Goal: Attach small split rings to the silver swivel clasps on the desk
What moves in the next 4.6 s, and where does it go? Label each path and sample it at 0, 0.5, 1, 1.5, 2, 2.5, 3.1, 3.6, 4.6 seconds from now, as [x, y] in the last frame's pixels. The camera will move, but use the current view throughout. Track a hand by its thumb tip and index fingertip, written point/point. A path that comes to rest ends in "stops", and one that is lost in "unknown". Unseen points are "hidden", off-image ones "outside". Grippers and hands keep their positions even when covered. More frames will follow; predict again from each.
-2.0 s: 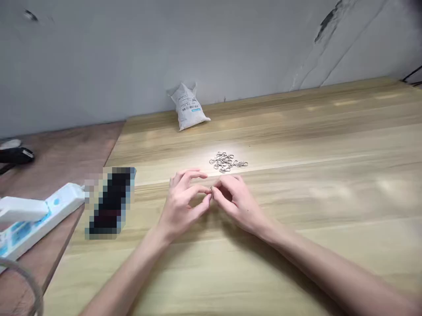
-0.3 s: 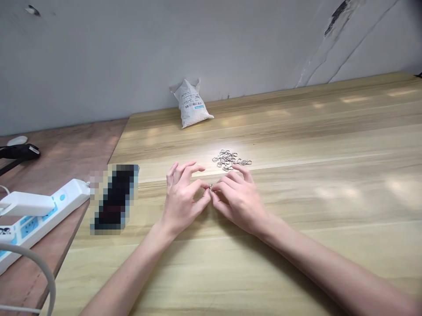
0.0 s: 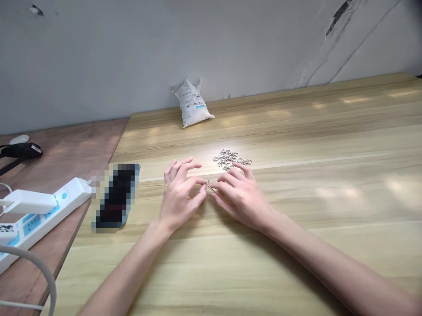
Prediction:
silver swivel clasp: [210, 186] [212, 190] [216, 191] [215, 191] [210, 198] [212, 205] stops
silver swivel clasp: hidden hidden hidden hidden hidden hidden [226, 174] [224, 173] [213, 190]
small split ring: [208, 183] [210, 188] [214, 189] [213, 191] [200, 183] [189, 177] [199, 189] stops
left hand: [202, 183]/[205, 186] [205, 187]/[209, 190] [209, 191]/[215, 193] [208, 189]/[212, 193] [209, 191]/[210, 194] [187, 177]/[188, 180] [193, 180]/[193, 184] [195, 182]/[196, 185] [208, 186]/[211, 188]
right hand: [215, 191]/[211, 190] [219, 187]/[213, 197] [220, 188]/[216, 203] [221, 193]/[221, 197] [218, 198]/[213, 205] [220, 201]/[218, 203] [230, 170]/[229, 172] [227, 172]/[226, 175] [216, 189]/[216, 193]

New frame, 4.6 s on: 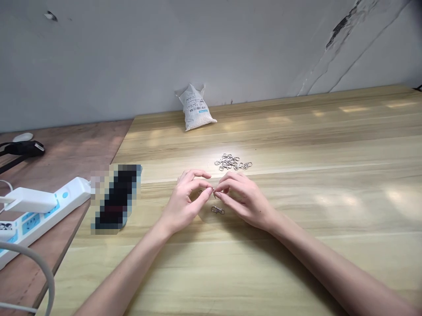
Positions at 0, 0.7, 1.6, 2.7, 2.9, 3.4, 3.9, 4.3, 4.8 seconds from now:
silver swivel clasp: [215, 193] [217, 193] [213, 192] [215, 189] [213, 195] [217, 199] [212, 202] stops
silver swivel clasp: hidden hidden hidden hidden hidden hidden [220, 164] [217, 164] [225, 187]
small split ring: [213, 189] [215, 189] [210, 192] [212, 190] [211, 191] [197, 188] [201, 190] stops
small split ring: hidden hidden hidden hidden hidden hidden hidden [213, 164] [226, 184]
left hand: [210, 189]/[213, 192] [213, 191]/[215, 192] [207, 190]/[208, 195] [207, 191]/[208, 194] [206, 189]/[208, 192] [194, 188]/[194, 191] [216, 161]/[218, 161] [210, 163]/[211, 165] [222, 185]/[226, 185]
right hand: [219, 193]/[218, 197] [220, 191]/[218, 194] [215, 195]/[218, 206] [223, 187]/[224, 193] [216, 198]/[224, 208] [219, 197]/[220, 202] [218, 200]/[216, 201] [223, 190]/[221, 195] [228, 182]/[222, 198]

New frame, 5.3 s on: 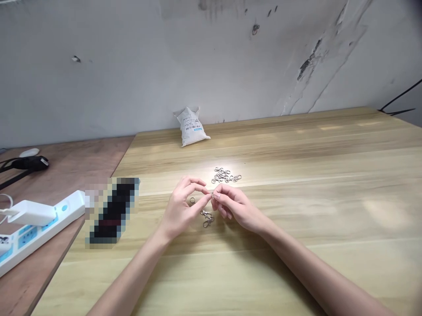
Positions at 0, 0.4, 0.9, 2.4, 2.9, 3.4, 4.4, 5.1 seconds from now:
silver swivel clasp: [214, 195] [212, 195] [211, 196] [213, 216] stops
silver swivel clasp: hidden hidden hidden [214, 172] [205, 181] [198, 188] [197, 188] [217, 208]
small split ring: [212, 193] [210, 195] [208, 196] [191, 196] hidden hidden hidden [192, 197]
small split ring: hidden hidden hidden hidden [204, 180] [197, 186] [196, 188] [189, 193]
left hand: [208, 195]/[209, 196] [206, 198]/[212, 198] [205, 198]/[208, 198] [186, 196]/[188, 199] [196, 191]/[199, 192] [196, 190]/[200, 191] [192, 192]/[197, 193] [185, 193]/[189, 194]
right hand: [215, 192]/[217, 204] [213, 193]/[215, 204] [211, 199]/[212, 206] [215, 181]/[217, 185] [208, 180]/[208, 182] [200, 189]/[199, 191] [201, 189]/[198, 192] [222, 174]/[223, 172]

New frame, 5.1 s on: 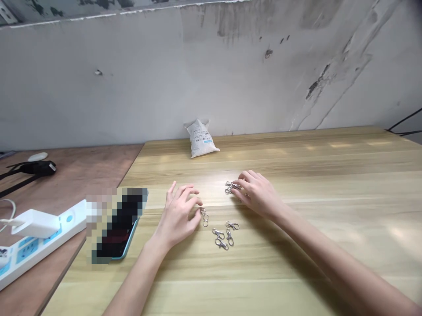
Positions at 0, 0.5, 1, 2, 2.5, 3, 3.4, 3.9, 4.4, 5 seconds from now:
silver swivel clasp: [233, 187] [225, 189] [219, 207] [215, 208] [218, 210] [213, 212] [225, 222] stops
silver swivel clasp: hidden hidden [225, 196] [225, 196] [225, 196] [225, 196] [225, 196] [223, 202] [226, 206] [219, 208]
small split ring: hidden hidden [217, 207] [213, 207] [215, 209] [211, 210] [202, 210] hidden hidden hidden
small split ring: hidden hidden [220, 195] [220, 195] [220, 195] [220, 195] [220, 195] [220, 203] [219, 205] [217, 207]
left hand: [197, 208]/[201, 208] [201, 205]/[205, 206] [215, 209]/[218, 208] [208, 208]/[213, 209] [209, 209]/[216, 209] [205, 210]/[212, 211] [197, 209]/[201, 213] [208, 209]/[213, 204] [209, 211]/[214, 211] [215, 210]/[219, 213]
right hand: [235, 189]/[236, 187] [224, 191]/[229, 196] [222, 208]/[219, 213] [220, 219]/[210, 219] [220, 214]/[218, 222] [217, 225]/[209, 225] [227, 204]/[225, 202] [226, 200]/[227, 204] [230, 207]/[231, 213] [223, 209]/[221, 213]

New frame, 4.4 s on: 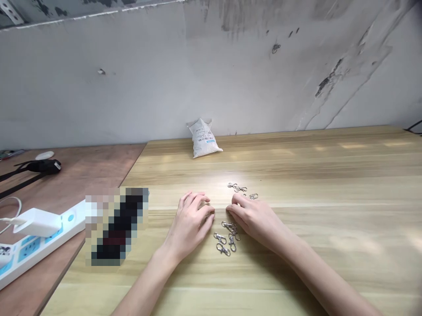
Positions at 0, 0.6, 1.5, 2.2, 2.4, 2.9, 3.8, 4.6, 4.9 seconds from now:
silver swivel clasp: [228, 209] [221, 212] [222, 218] [219, 217] [222, 218] [220, 215] [222, 232] [222, 232] hidden
silver swivel clasp: [233, 185] [233, 185] [233, 185] [233, 185] [233, 185] [233, 185] hidden [221, 208] [221, 214]
small split ring: [221, 208] [219, 211] [220, 218] [218, 215] [219, 215] [217, 214] [198, 211] hidden hidden
left hand: [211, 214]/[216, 214] [217, 214]/[220, 217] [214, 216]/[220, 219] [211, 213]/[219, 215] [212, 214]/[219, 218] [208, 214]/[215, 217] [199, 211]/[202, 214] [215, 211]/[219, 208] [215, 212]/[220, 212]
right hand: [233, 210]/[234, 216] [225, 212]/[223, 216] [224, 222]/[223, 228] [223, 222]/[218, 217] [225, 220]/[222, 225] [230, 221]/[218, 213] [230, 186]/[230, 190] [223, 210]/[217, 216] [222, 214]/[221, 227]

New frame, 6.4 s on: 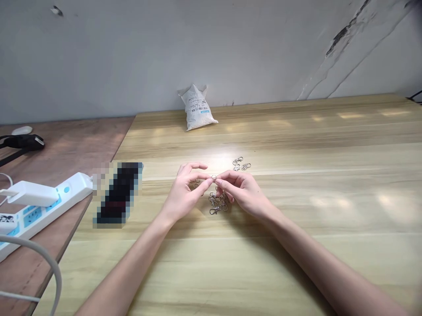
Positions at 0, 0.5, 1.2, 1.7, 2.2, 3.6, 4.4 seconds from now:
right hand: [215, 181]/[214, 186] [218, 180]/[215, 173] [220, 181]/[214, 175] [215, 187]/[212, 178] [219, 181]/[219, 196] [219, 181]/[215, 184] [219, 184]/[213, 184]

